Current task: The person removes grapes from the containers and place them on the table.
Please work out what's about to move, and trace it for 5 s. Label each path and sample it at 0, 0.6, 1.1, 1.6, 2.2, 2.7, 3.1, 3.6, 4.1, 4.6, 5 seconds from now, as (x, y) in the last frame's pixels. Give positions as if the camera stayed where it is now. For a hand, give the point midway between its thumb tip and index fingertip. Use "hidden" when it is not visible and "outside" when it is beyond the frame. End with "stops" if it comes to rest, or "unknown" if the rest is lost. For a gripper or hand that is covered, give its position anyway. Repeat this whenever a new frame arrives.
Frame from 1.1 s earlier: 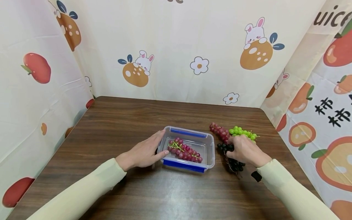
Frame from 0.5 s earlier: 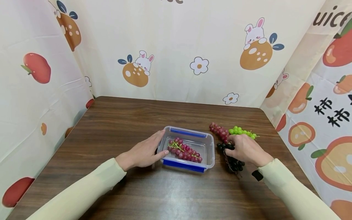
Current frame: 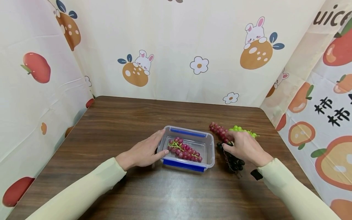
right hand: (226, 144) (217, 141) (211, 141) (206, 140) (201, 141) (198, 142) (195, 144) (193, 147) (189, 147) (187, 148) (185, 150)

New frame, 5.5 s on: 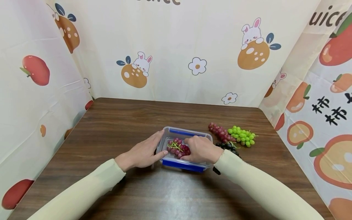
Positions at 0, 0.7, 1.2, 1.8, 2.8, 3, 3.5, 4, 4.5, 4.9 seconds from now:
red grape bunch with green stem: (183, 151) (183, 151) (184, 150) (186, 150) (190, 144) (192, 142) (196, 139) (199, 136) (204, 134) (208, 133)
right hand: (183, 154) (183, 156) (183, 155) (187, 155) (193, 150) (194, 148) (196, 145) (201, 143) (205, 140) (209, 139)

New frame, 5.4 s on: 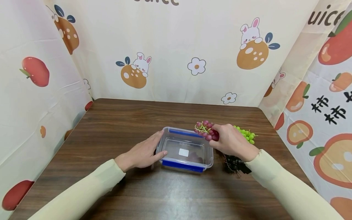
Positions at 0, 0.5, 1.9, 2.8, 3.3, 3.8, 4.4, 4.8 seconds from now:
red grape bunch with green stem: (212, 134) (217, 134) (230, 134) (237, 135) (241, 137) (246, 139) (250, 142) (253, 145)
right hand: (214, 140) (218, 140) (234, 140) (241, 141) (244, 144) (248, 145) (252, 148) (254, 150)

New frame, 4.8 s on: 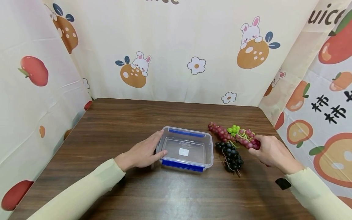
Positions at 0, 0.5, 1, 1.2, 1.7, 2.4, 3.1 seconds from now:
red grape bunch with green stem: (253, 144) (255, 149) (257, 152) (258, 153) (258, 156) (258, 158) (258, 160)
right hand: (254, 150) (255, 154) (258, 158) (258, 159) (259, 161) (259, 162) (260, 165)

